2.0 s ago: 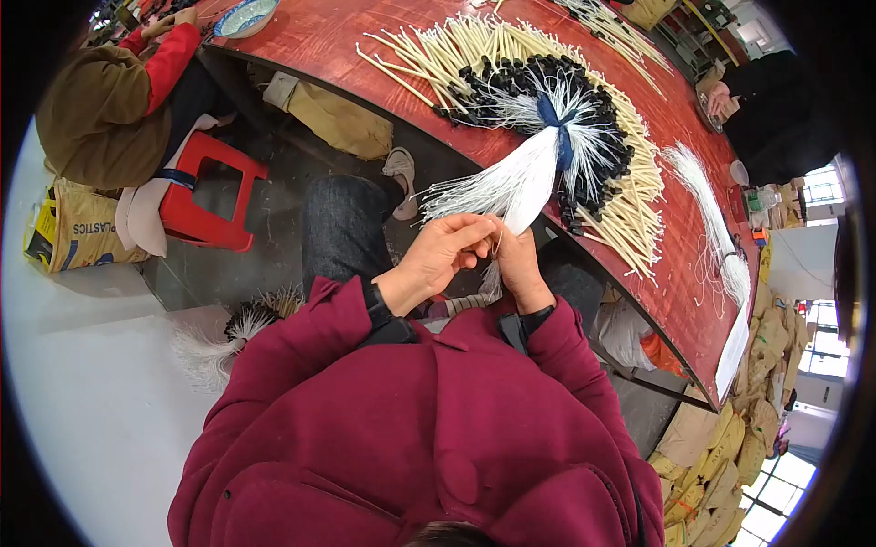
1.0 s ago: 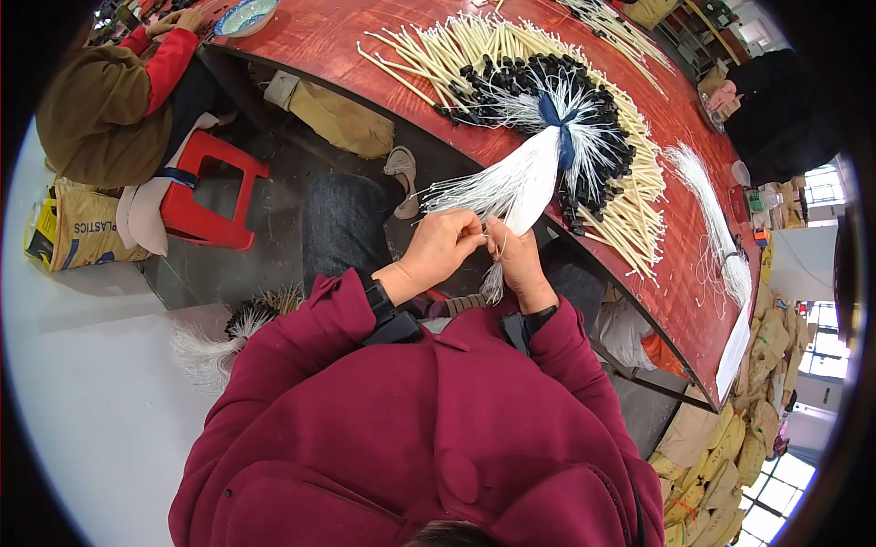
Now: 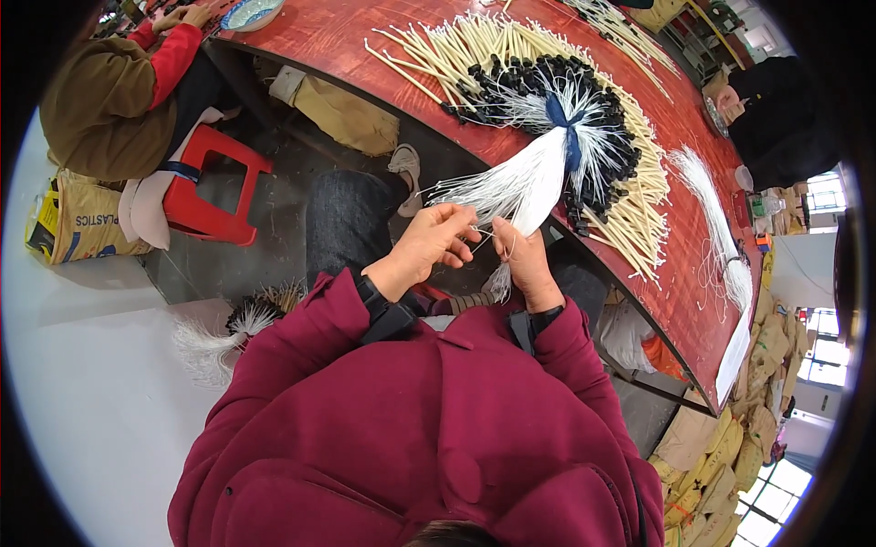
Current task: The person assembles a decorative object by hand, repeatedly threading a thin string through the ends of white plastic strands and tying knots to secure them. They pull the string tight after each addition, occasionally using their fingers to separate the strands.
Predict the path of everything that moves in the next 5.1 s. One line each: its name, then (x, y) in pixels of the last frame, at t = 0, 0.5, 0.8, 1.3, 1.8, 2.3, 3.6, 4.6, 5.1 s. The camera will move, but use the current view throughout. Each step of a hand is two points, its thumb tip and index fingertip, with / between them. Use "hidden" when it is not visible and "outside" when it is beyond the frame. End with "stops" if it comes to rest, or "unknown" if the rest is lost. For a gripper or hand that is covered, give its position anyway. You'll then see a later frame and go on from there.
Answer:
left hand: (475, 215)/(474, 226) (471, 222)/(470, 236) (470, 232)/(469, 241) (464, 231)/(464, 240) (463, 236)/(462, 243) (426, 193)/(428, 206) (491, 223)/(497, 223) (478, 239)/(471, 241) (471, 226)/(467, 228)

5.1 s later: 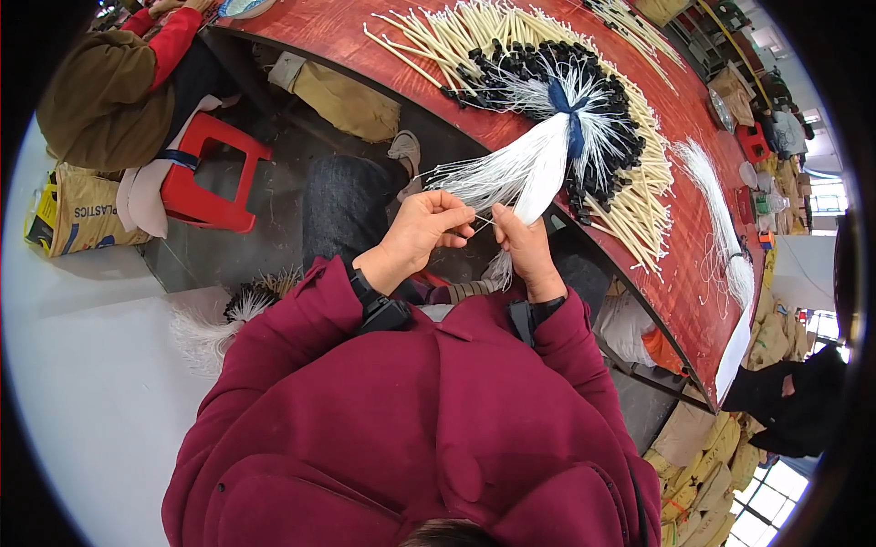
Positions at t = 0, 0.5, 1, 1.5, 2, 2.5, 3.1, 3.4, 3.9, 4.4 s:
left hand: (471, 211)/(467, 214) (472, 209)/(470, 218) (457, 210)/(458, 221) (455, 218)/(451, 227) (446, 209)/(447, 219) (453, 209)/(453, 219) (485, 243)/(482, 244) (489, 237)/(487, 245) (494, 218)/(497, 227) (474, 223)/(479, 215)
right hand: (497, 207)/(499, 228) (499, 207)/(502, 226) (501, 208)/(504, 228) (499, 208)/(504, 231) (499, 211)/(509, 236) (503, 211)/(513, 235) (510, 201)/(487, 213) (507, 201)/(486, 212) (502, 205)/(494, 215) (500, 208)/(497, 225)

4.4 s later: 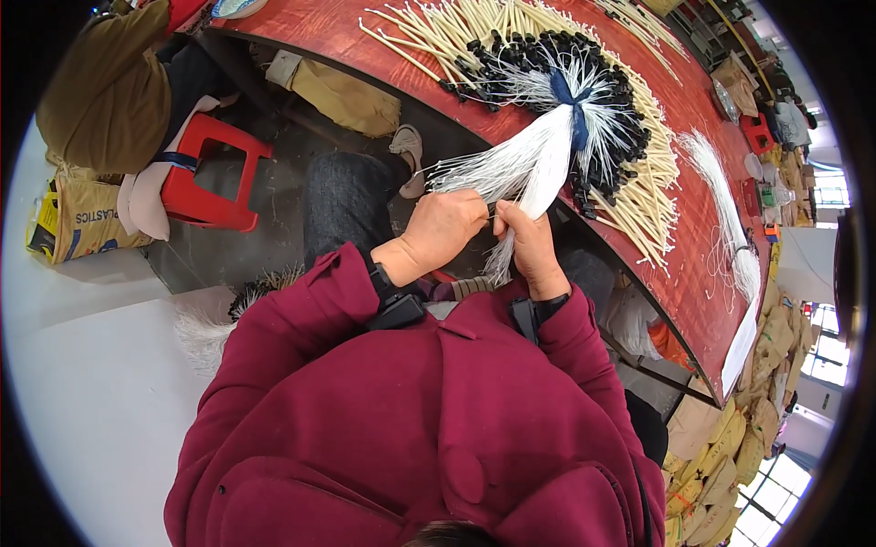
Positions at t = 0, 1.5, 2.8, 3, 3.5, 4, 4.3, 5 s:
left hand: (476, 219)/(482, 211) (474, 201)/(473, 211) (458, 208)/(454, 222) (462, 203)/(460, 218) (457, 221)/(457, 228) (491, 245)/(487, 240) (482, 239)/(481, 243) (497, 207)/(501, 214)
right hand: (503, 203)/(500, 221) (504, 206)/(509, 228) (504, 205)/(512, 231) (507, 205)/(514, 231) (506, 204)/(509, 225) (514, 195)/(488, 202) (514, 195)/(489, 197) (506, 196)/(502, 211)

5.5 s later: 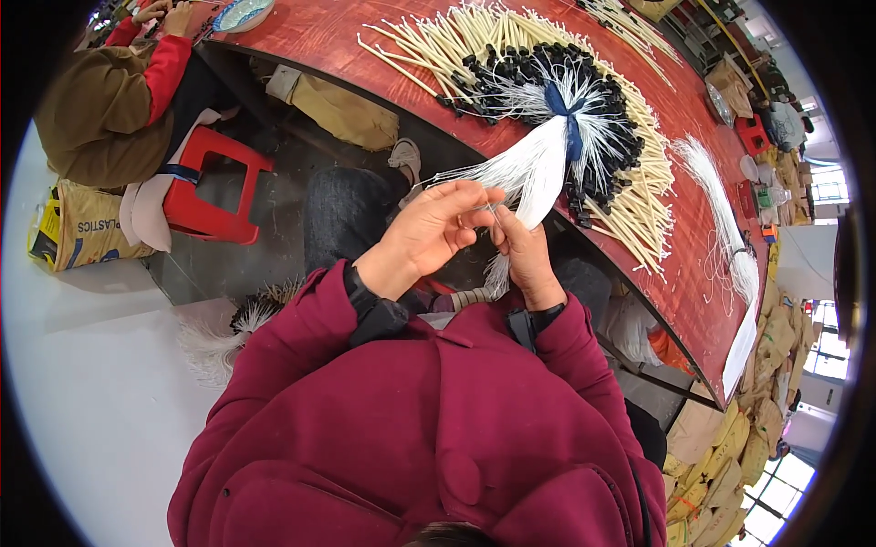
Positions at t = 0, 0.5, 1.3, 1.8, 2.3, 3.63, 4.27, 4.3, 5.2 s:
left hand: (473, 183)/(484, 190) (457, 235)/(458, 229) (467, 225)/(467, 226) (449, 210)/(451, 213) (456, 212)/(455, 224) (412, 211)/(410, 219) (496, 254)/(494, 259) (493, 253)/(492, 258) (461, 254)/(459, 260)
right hand: (501, 207)/(500, 228) (496, 214)/(501, 243) (502, 211)/(511, 246) (502, 213)/(511, 243) (502, 214)/(517, 249) (509, 207)/(491, 227) (517, 208)/(487, 217) stops

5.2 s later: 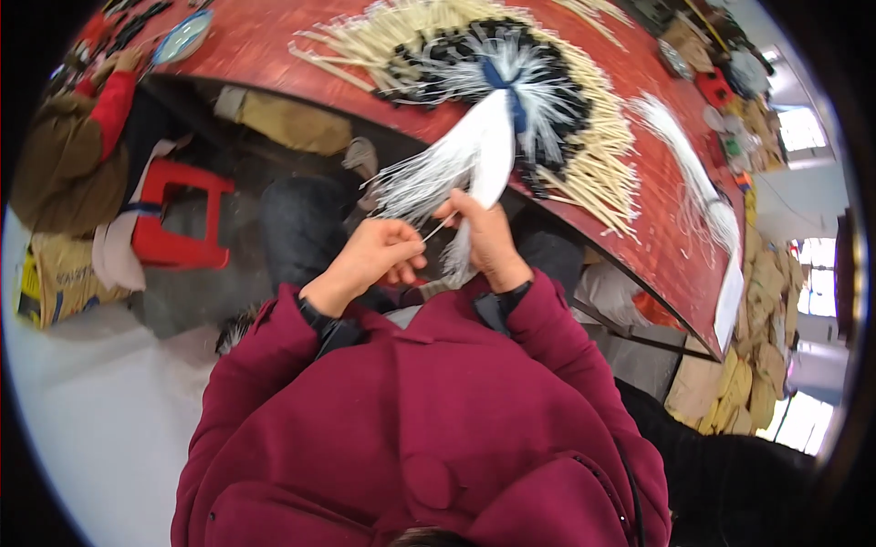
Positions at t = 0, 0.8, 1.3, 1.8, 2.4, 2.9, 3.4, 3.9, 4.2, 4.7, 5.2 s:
left hand: (422, 244)/(421, 250) (428, 217)/(432, 212) (437, 215)/(429, 219) (430, 205)/(430, 208) (435, 209)/(433, 220) (423, 208)/(425, 218) (415, 210)/(419, 225) (423, 231)/(420, 238) (436, 253)/(431, 263) (424, 217)/(436, 242) (425, 230)/(423, 244)
right hand: (458, 192)/(446, 204) (445, 199)/(447, 220) (446, 200)/(448, 220) (455, 199)/(461, 220) (456, 200)/(468, 225) unknown

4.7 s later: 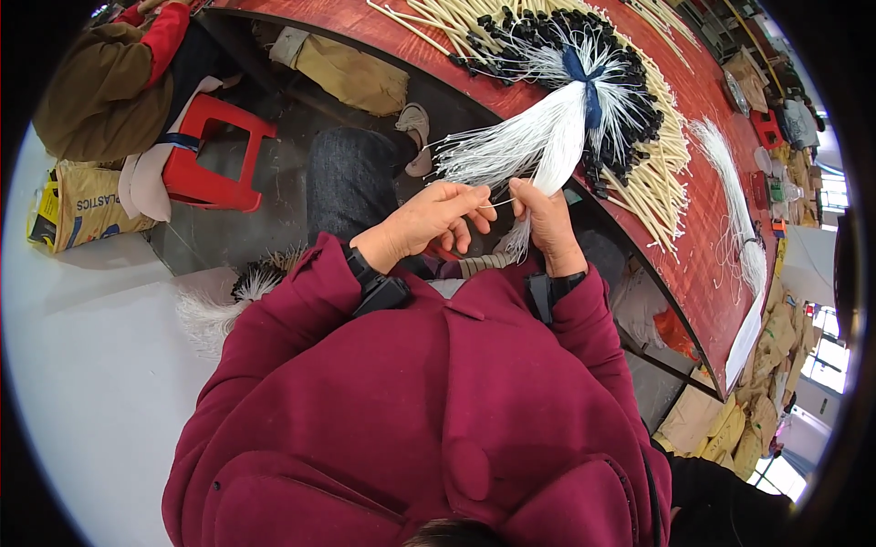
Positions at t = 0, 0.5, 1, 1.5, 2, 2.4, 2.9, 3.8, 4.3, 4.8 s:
left hand: (482, 190)/(488, 218) (480, 204)/(475, 217) (469, 197)/(467, 208) (431, 174)/(427, 182) (496, 224)/(490, 225) (499, 220)/(496, 225) (492, 201)/(493, 206) (509, 187)/(511, 193) (487, 195)/(489, 185) (497, 196)/(494, 199)
right hand: (515, 179)/(519, 201) (513, 181)/(517, 201) (516, 179)/(516, 198) (518, 175)/(492, 186) (520, 173)/(491, 180) (519, 174)/(491, 182) (515, 175)/(490, 179) (515, 173)/(506, 188) (508, 180)/(508, 203) (510, 179)/(508, 201)

